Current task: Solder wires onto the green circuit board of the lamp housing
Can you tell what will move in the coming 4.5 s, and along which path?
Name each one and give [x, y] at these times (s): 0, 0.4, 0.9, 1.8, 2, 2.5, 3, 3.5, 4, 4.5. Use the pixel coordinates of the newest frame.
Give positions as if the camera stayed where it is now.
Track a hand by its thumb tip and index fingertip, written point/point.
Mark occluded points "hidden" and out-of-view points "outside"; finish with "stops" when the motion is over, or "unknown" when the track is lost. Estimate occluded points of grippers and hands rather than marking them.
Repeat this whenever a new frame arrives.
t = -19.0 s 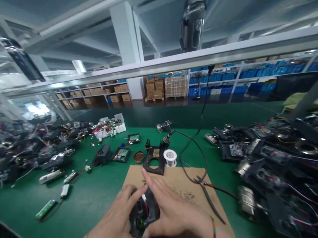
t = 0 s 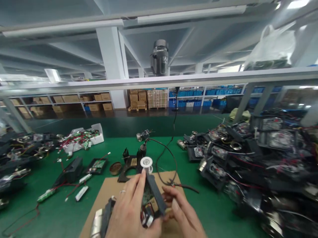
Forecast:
black lamp housing with metal socket: [103, 221] [103, 221] [115, 235] [105, 212] [105, 213] [104, 221] [105, 219] stops
green circuit board in black cover: [152, 198] [163, 226] [161, 233] [148, 227] [148, 228] [148, 227] [148, 225] [149, 227] [151, 229] [152, 227]
left hand: [146, 208]/[144, 171] outside/[151, 196] [131, 202]/[131, 197] [137, 203]/[142, 206] [138, 202]/[143, 206] [139, 203]/[146, 196] [140, 203]/[146, 206] [141, 203]/[146, 208] [140, 206]/[144, 213] [138, 206]/[142, 213]
right hand: [172, 200]/[161, 192] [166, 203]/[160, 201] [160, 207]/[155, 208] [151, 199]/[147, 196] [150, 205]/[148, 201] [151, 206]/[154, 210] [150, 202]/[148, 202] [150, 204]/[152, 207] [156, 211]/[151, 204] [154, 212]/[150, 204]

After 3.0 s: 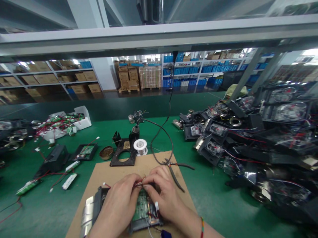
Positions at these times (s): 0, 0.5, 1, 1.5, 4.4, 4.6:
black lamp housing with metal socket: [94, 210] [95, 210] [96, 209] [97, 206] [104, 197] [104, 197]
green circuit board in black cover: [144, 208] [146, 208] [148, 207] [149, 205] [150, 201] [150, 201]
soldering iron: [136, 126] [136, 126] [136, 126] [136, 126] [207, 200] [205, 199]
left hand: [135, 186]/[142, 187] [136, 186]/[142, 189] [135, 188]/[140, 193] [134, 188]/[138, 193] unknown
right hand: [146, 184]/[143, 185] [146, 185]/[148, 188] [152, 190]/[147, 184] [150, 192]/[146, 185] [199, 180]/[203, 200] [197, 179]/[203, 200]

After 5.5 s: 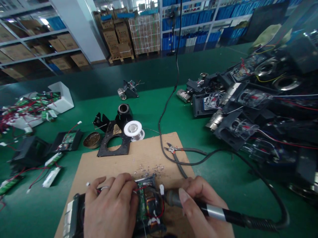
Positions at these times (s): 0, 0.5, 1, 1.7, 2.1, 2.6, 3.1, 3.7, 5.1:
soldering iron: [199, 206] [197, 207] [197, 207] [197, 207] [200, 206] [204, 208] [212, 212] [214, 213] [201, 209]
right hand: [183, 186]/[189, 208] [181, 188]/[186, 207] [180, 188]/[186, 208] [180, 188]/[185, 208] [183, 186]/[188, 208] [187, 188]/[192, 209] [194, 190]/[198, 211] [195, 189]/[199, 213] [185, 188]/[190, 210]

